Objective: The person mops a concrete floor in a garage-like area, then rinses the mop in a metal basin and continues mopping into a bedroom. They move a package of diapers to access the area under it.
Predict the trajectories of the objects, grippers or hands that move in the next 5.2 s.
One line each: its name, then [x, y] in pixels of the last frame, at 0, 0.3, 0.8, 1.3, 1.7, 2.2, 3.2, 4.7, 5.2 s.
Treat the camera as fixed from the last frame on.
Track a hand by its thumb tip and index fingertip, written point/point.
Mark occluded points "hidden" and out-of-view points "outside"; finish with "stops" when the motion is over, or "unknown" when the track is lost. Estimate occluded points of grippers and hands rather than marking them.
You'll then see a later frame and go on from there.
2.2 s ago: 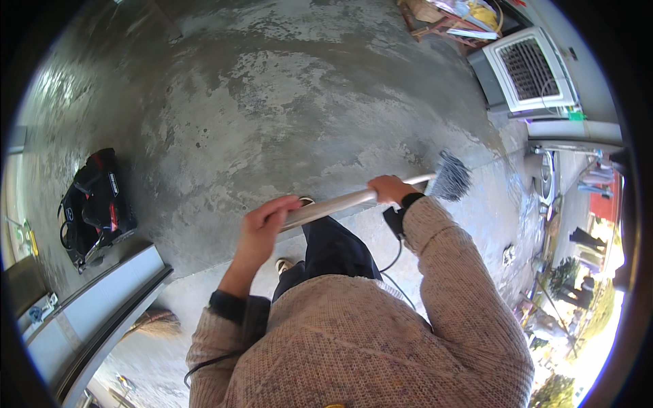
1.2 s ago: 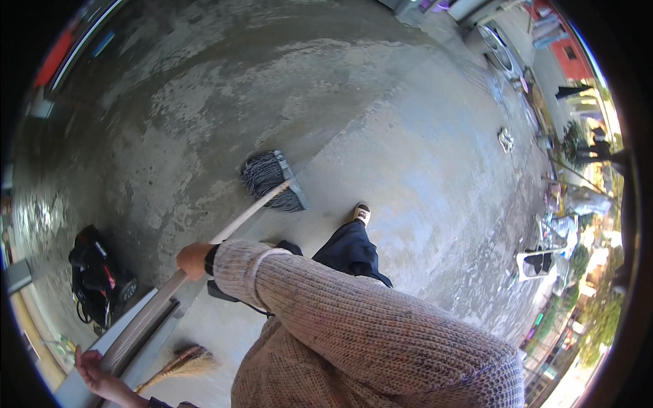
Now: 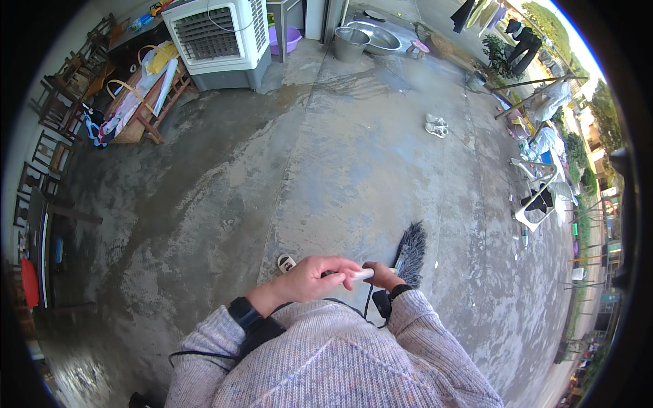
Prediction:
string mop with wooden handle: [393, 270] [390, 228] [317, 73] [231, 79] [257, 67] [298, 28] [285, 69] [398, 36] [380, 12]
left hand: [335, 276]/[352, 267] [339, 182]/[352, 181] [227, 2]/outside [48, 99]/[52, 100] [185, 88]/[190, 87] [268, 30]/[270, 30] [244, 57]/[239, 68] [364, 41]/[367, 45] [359, 17]/[360, 19]
right hand: [363, 279]/[362, 270] [362, 243]/[362, 233] [306, 118]/[302, 113] [182, 92]/[175, 93] [241, 95]/[239, 97] [292, 47]/[290, 48] [275, 93]/[272, 95] [393, 52]/[392, 53] [375, 25]/[374, 26]

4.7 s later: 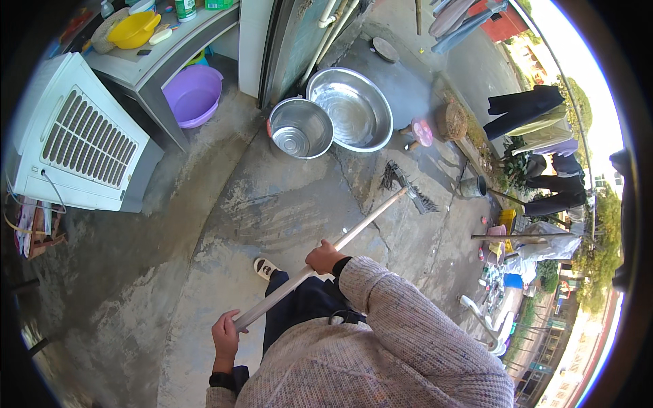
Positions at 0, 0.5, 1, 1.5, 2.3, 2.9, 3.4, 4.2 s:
string mop with wooden handle: [347, 238] [348, 140] [374, 101] [387, 125] [402, 173] [409, 157] [411, 155] [399, 165]
left hand: [229, 318]/[239, 314] [234, 246]/[242, 238] [380, 139]/[388, 132] [400, 179]/[385, 174] [414, 228]/[409, 221] [429, 199]/[425, 201] [430, 197]/[427, 198] [409, 210]/[409, 214]
right hand: [318, 268]/[317, 265] [317, 177]/[316, 176] [344, 136]/[339, 134] [375, 154]/[368, 151] [378, 182]/[377, 190] [383, 168]/[381, 174] [382, 167]/[382, 174] [374, 182]/[374, 189]

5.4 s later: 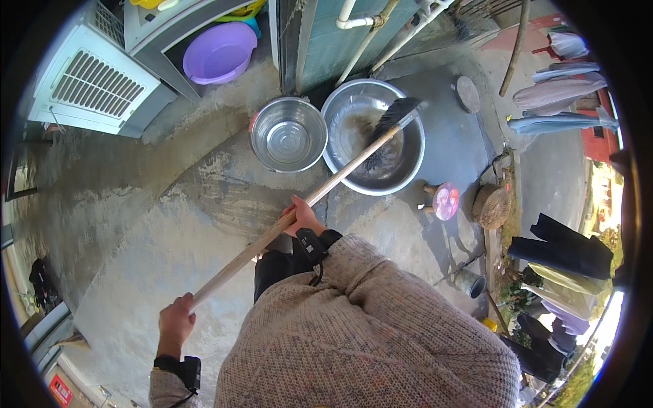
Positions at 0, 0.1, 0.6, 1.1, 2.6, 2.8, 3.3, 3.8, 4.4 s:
string mop with wooden handle: [318, 194] [317, 185] [348, 169] [335, 184] [329, 183] [326, 189] [327, 208] [328, 196] [330, 176]
left hand: [192, 314]/[190, 297] [173, 302]/[171, 285] [191, 263]/[196, 247] [236, 302]/[230, 277] [232, 307]/[220, 284] [233, 322]/[222, 297] [217, 323]/[215, 310] [224, 311]/[221, 302] [246, 300]/[240, 283]
right hand: [292, 196]/[293, 205] [291, 181]/[291, 193] [326, 158]/[322, 166] [308, 197]/[306, 201] [306, 196]/[306, 201] [303, 202]/[301, 209] [310, 211]/[311, 219] [320, 195]/[322, 203] [314, 189]/[315, 194]

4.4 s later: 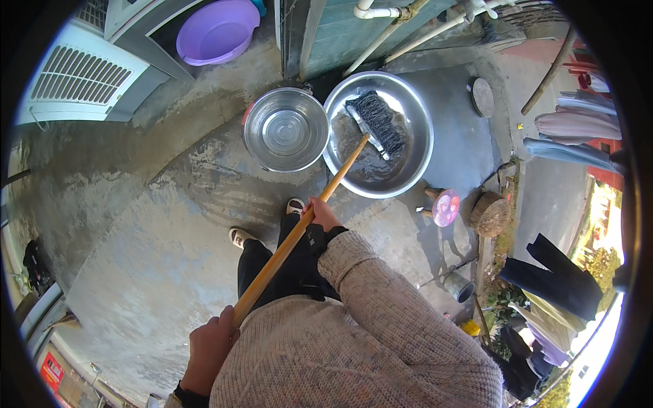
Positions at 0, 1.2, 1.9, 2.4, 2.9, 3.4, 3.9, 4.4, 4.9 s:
string mop with wooden handle: [328, 193] [331, 197] [321, 224] [324, 222] [322, 205] [329, 194] [311, 205] [322, 234] [329, 218]
left hand: [232, 331]/[225, 314] [228, 351]/[219, 330] [202, 340]/[196, 332] [210, 328]/[204, 322] [229, 340]/[220, 324] [226, 338]/[219, 305] [192, 340]/[188, 320] [203, 345]/[197, 337] [230, 350]/[232, 350]
right hand: [309, 196]/[310, 202] [306, 201]/[304, 207] [292, 234]/[292, 240] [305, 223]/[305, 228] [304, 205]/[304, 212] [305, 198]/[305, 204] [288, 206]/[291, 214] [301, 234]/[301, 239] [316, 215]/[321, 217]

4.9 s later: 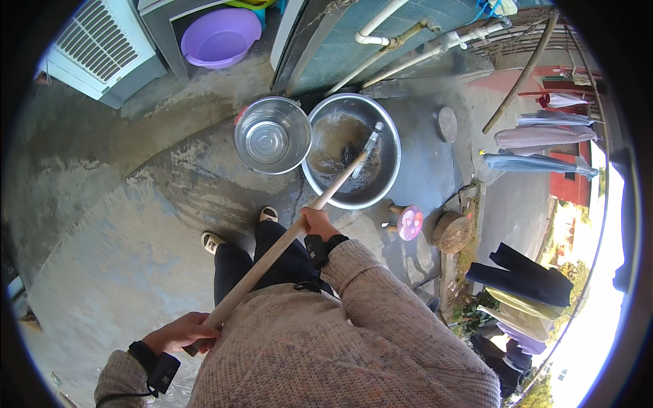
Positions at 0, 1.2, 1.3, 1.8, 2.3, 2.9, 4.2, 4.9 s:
string mop with wooden handle: [317, 205] [310, 206] [313, 208] [315, 212] [306, 210] [300, 204] [305, 201] [294, 209]
left hand: [217, 333]/[218, 336] [210, 357]/[203, 346] [203, 355]/[197, 344] [189, 353]/[182, 347] [186, 355]/[179, 352] [171, 341]/[165, 339] [171, 343]/[164, 341] [171, 356]/[165, 354]
right hand: [299, 211]/[303, 213] [290, 210]/[293, 219] [294, 212]/[296, 221] [291, 212]/[294, 221] [283, 209]/[286, 218] [277, 198]/[279, 207] [278, 195]/[282, 202] [271, 203]/[274, 210]

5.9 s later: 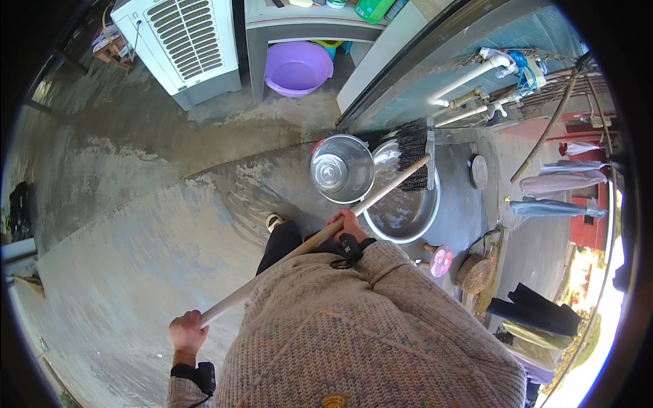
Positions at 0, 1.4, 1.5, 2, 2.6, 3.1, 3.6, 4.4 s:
string mop with wooden handle: [356, 210] [326, 191] [326, 187] [338, 183] [357, 186] [369, 159] [340, 156] [354, 162]
left hand: [202, 325]/[198, 321] [159, 279]/[152, 270] [154, 270]/[147, 261] [152, 240]/[147, 230] [171, 201]/[173, 186] [161, 171]/[168, 152] [142, 210]/[140, 202] [337, 148]/[320, 151]
right hand: [339, 208]/[339, 215] [325, 180]/[324, 186] [322, 173]/[322, 178] [337, 169]/[333, 175] [347, 181]/[337, 185] [343, 154]/[338, 157] [317, 150]/[317, 156] [318, 157]/[317, 162]

